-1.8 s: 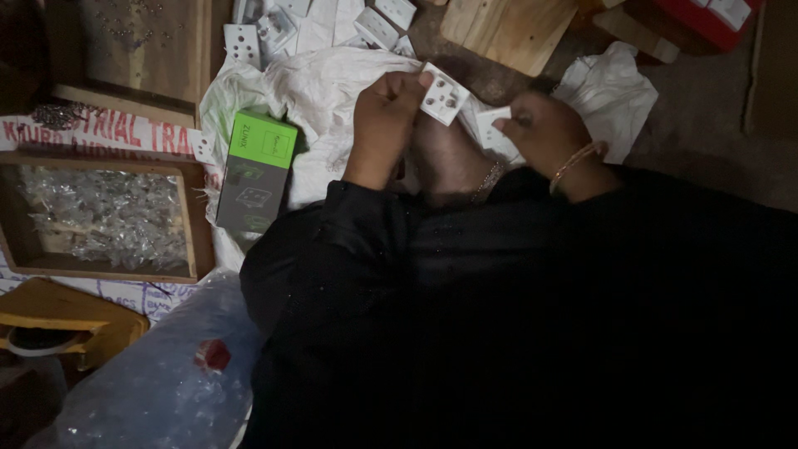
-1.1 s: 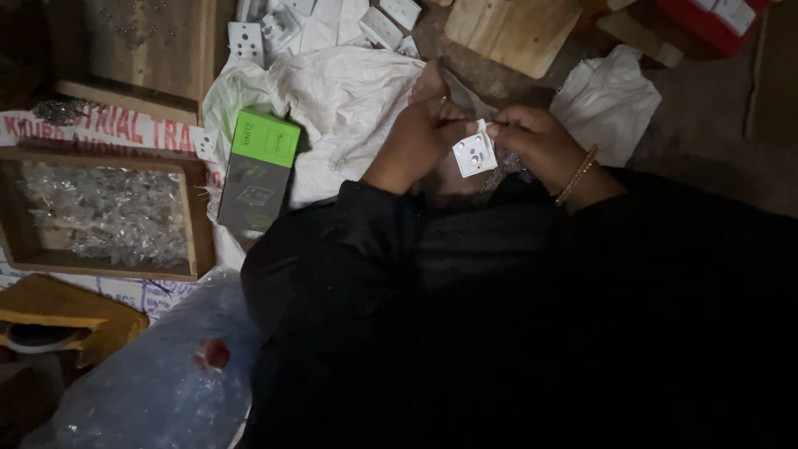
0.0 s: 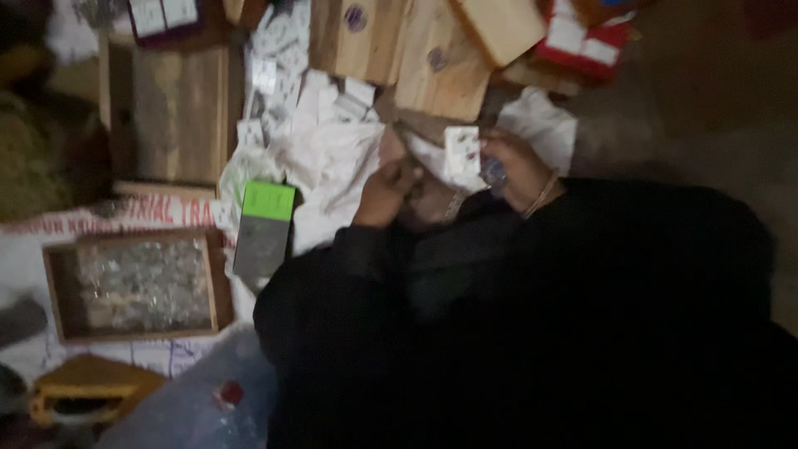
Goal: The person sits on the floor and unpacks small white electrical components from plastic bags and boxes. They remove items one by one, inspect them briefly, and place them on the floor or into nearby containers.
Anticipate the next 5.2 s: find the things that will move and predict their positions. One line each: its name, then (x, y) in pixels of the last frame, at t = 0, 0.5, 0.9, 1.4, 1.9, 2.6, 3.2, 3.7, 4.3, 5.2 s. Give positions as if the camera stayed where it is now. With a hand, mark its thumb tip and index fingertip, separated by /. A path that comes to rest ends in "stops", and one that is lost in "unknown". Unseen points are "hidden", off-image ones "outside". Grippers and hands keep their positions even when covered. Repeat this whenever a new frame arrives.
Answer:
white five-hole socket module: (461, 151) (715, 15) hidden hidden hidden hidden hidden hidden hidden hidden
wooden-handled screwdriver: hidden hidden hidden hidden hidden (464, 240) (463, 240) (464, 243) (464, 241) (468, 218)
left hand: (414, 170)/(415, 176) (408, 187)/(400, 190) (406, 190)/(399, 191) (428, 216)/(447, 228) (463, 249)/(456, 213) (388, 201)/(382, 190) (389, 196)/(385, 193) (387, 194)/(382, 193) (375, 188)/(372, 190) (165, 261)/(173, 256)
right hand: (480, 144)/(464, 139) (645, 76)/(660, 60) (708, 94)/(740, 60) (472, 269)/(469, 235) (465, 252)/(457, 231) (460, 255)/(454, 239) (461, 256)/(453, 241) (459, 258)/(453, 240) (461, 256)/(455, 243) (463, 232)/(458, 226)

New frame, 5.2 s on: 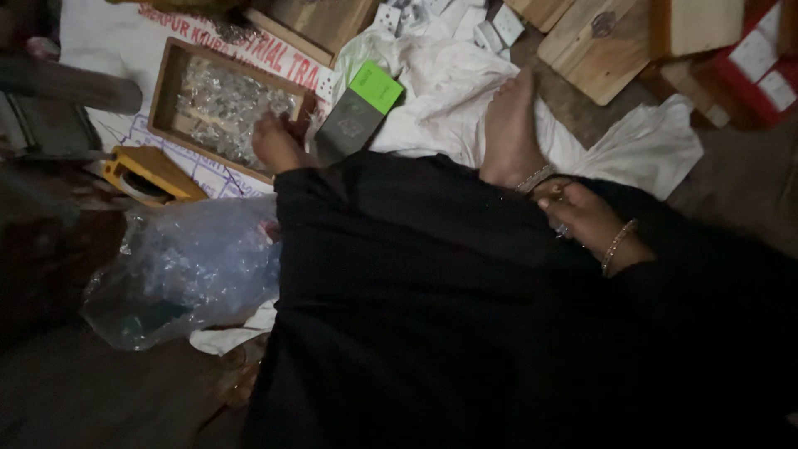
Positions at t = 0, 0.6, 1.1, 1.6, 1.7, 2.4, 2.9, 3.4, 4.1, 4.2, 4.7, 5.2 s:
wooden-handled screwdriver: (552, 192) (556, 170) (502, 159) (439, 208) (442, 235) (585, 319) (670, 296) (651, 244) (586, 241) (578, 212) (573, 185) (569, 165)
large clear plastic bag of bluish parts: (193, 268) (193, 268) (193, 268) (193, 268) (193, 268) (193, 268) (233, 260) (235, 253) (193, 292) stops
left hand: (269, 107)/(276, 107) (474, 198)/(470, 182) (469, 243)/(464, 183) (437, 287)/(425, 251) (442, 308)/(430, 280) (426, 353)/(424, 331) (144, 221)/(142, 228) (181, 232)/(178, 235) (276, 225)/(246, 210) (393, 215)/(373, 189) (516, 110)/(520, 106) (479, 69)/(458, 66)
right hand: (541, 202)/(537, 197) (563, 165)/(550, 168) (507, 155)/(479, 153) (454, 200)/(403, 211) (454, 224)/(406, 236) (614, 307)/(569, 305) (717, 276)/(665, 288) (687, 224)/(639, 231) (605, 219)/(584, 217) (575, 205)/(566, 199) (547, 183)/(550, 155) (556, 173)/(556, 151)

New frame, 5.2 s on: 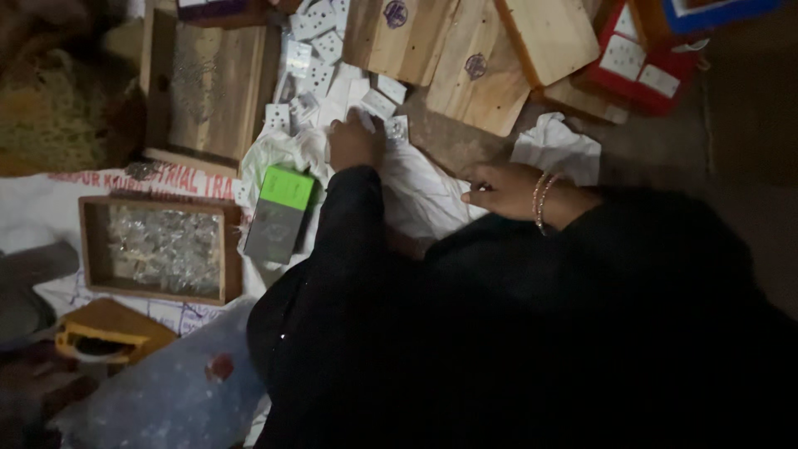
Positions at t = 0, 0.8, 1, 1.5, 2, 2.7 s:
wooden-handled screwdriver: (478, 187) hidden hidden hidden hidden (390, 250)
white socket module with metal contacts: (363, 121) (456, 190) (480, 184) (482, 196) stops
left hand: (375, 119)/(355, 121) (450, 197)/(439, 177) (425, 204)/(426, 193) (484, 239)/(447, 197) (489, 237)/(454, 219) (486, 229)/(461, 227)
right hand: (467, 199)/(463, 176) (460, 202)/(446, 165) (485, 173)/(463, 161) (479, 169)/(466, 177) (477, 170)/(469, 172) (479, 162)/(469, 168)

